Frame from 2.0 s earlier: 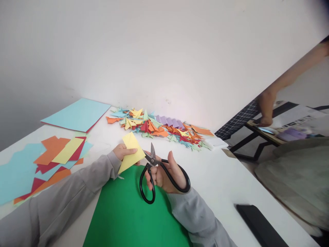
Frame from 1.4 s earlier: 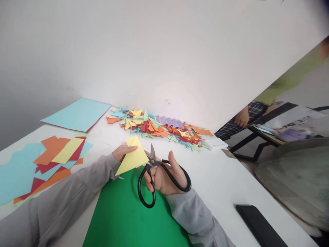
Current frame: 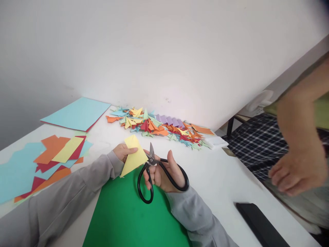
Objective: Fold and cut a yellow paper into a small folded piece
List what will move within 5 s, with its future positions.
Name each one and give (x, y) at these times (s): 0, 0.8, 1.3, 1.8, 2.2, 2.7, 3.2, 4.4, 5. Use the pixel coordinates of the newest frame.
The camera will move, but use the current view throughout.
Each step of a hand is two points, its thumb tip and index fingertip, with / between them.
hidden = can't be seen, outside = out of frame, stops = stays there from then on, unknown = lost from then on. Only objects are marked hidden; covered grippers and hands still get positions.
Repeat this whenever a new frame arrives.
folded yellow paper: (134, 154) (133, 156) (134, 157) (134, 157) (135, 159) (136, 159) (137, 161) stops

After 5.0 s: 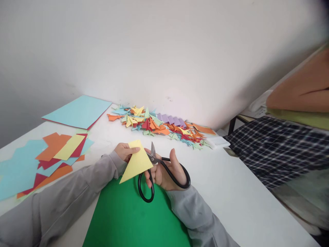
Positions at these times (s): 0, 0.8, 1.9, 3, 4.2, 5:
black-handled scissors: (155, 163) (155, 163) (155, 163) (155, 164) (166, 156) (166, 154)
folded yellow paper: (138, 161) (137, 165) (138, 165) (137, 171) (150, 149) (146, 154)
left hand: (142, 149)/(143, 152) (143, 151)/(147, 153) (142, 149)/(143, 153) (144, 150)/(146, 153) (149, 160)/(142, 138) (147, 157)/(146, 152)
right hand: (172, 148)/(142, 150) (169, 149)/(141, 150) (171, 147)/(142, 149) (170, 148)/(140, 151) (153, 161)/(159, 140) (155, 162)/(158, 142)

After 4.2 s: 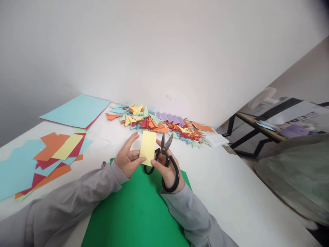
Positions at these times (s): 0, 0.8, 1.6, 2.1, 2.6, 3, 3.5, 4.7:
black-handled scissors: (164, 154) (164, 153) (152, 164) (152, 163) stops
folded yellow paper: (148, 148) (144, 152) (128, 139) (133, 144) (133, 143) (129, 141) (127, 140) (127, 140)
left hand: (147, 158)/(140, 137) (145, 156)/(144, 151) (131, 139)/(130, 137) (136, 144)/(136, 142) (140, 147)/(147, 150) (139, 146)/(143, 148) stops
right hand: (151, 160)/(157, 139) (152, 160)/(156, 140) (156, 159)/(137, 158) (155, 159)/(142, 147) (160, 156)/(139, 152) (154, 159)/(139, 146) (154, 159)/(141, 146) (158, 155)/(140, 146)

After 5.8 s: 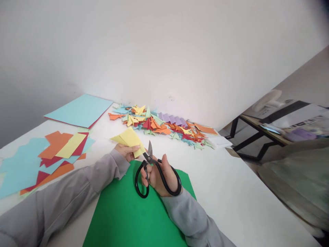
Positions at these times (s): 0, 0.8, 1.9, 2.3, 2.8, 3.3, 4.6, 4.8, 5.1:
black-handled scissors: (152, 163) (152, 165) (161, 161) (154, 167) stops
folded yellow paper: (129, 140) (128, 139) (123, 136) (126, 136) (129, 138) (131, 140) stops
left hand: (141, 147)/(142, 146) (140, 145)/(139, 144) (135, 142)/(132, 140) (137, 142)/(136, 142) (139, 145)/(138, 145) (143, 149)/(142, 150) (143, 147)/(146, 150) (143, 147)/(145, 149) (142, 147)/(142, 148)
right hand: (163, 153)/(140, 149) (162, 154)/(140, 150) (176, 152)/(151, 146) (166, 157)/(141, 153) (165, 156)/(141, 151) (165, 155)/(144, 150) (167, 156)/(144, 149) (168, 155)/(144, 149) (170, 156)/(144, 149)

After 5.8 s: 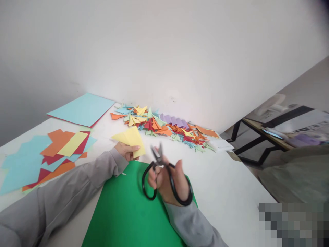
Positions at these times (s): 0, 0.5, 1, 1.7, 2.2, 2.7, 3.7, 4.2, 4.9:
black-handled scissors: (161, 165) (177, 158) (170, 158) (177, 157) (178, 156) (179, 156) (172, 159) (174, 159) (171, 160)
folded yellow paper: (131, 139) (132, 140) (139, 144) (152, 142) (154, 142) (154, 142) (156, 147) (153, 148) (147, 146)
yellow paper offcut strip: hidden hidden hidden (134, 141) (114, 128) (109, 131) (99, 136) stops
left hand: (142, 146)/(140, 147) (143, 149)/(141, 148) (148, 155)/(148, 155) (139, 147)/(138, 142) (108, 132)/(109, 125) (115, 137)/(114, 128) (160, 158)/(147, 138) (157, 160)/(153, 143) (154, 154)/(146, 147)
right hand: (184, 156)/(156, 146) (179, 156)/(173, 140) (158, 162)/(163, 147) (166, 159)/(169, 145) (168, 158)/(171, 145) (168, 159)/(172, 144) (159, 163)/(163, 148) stops

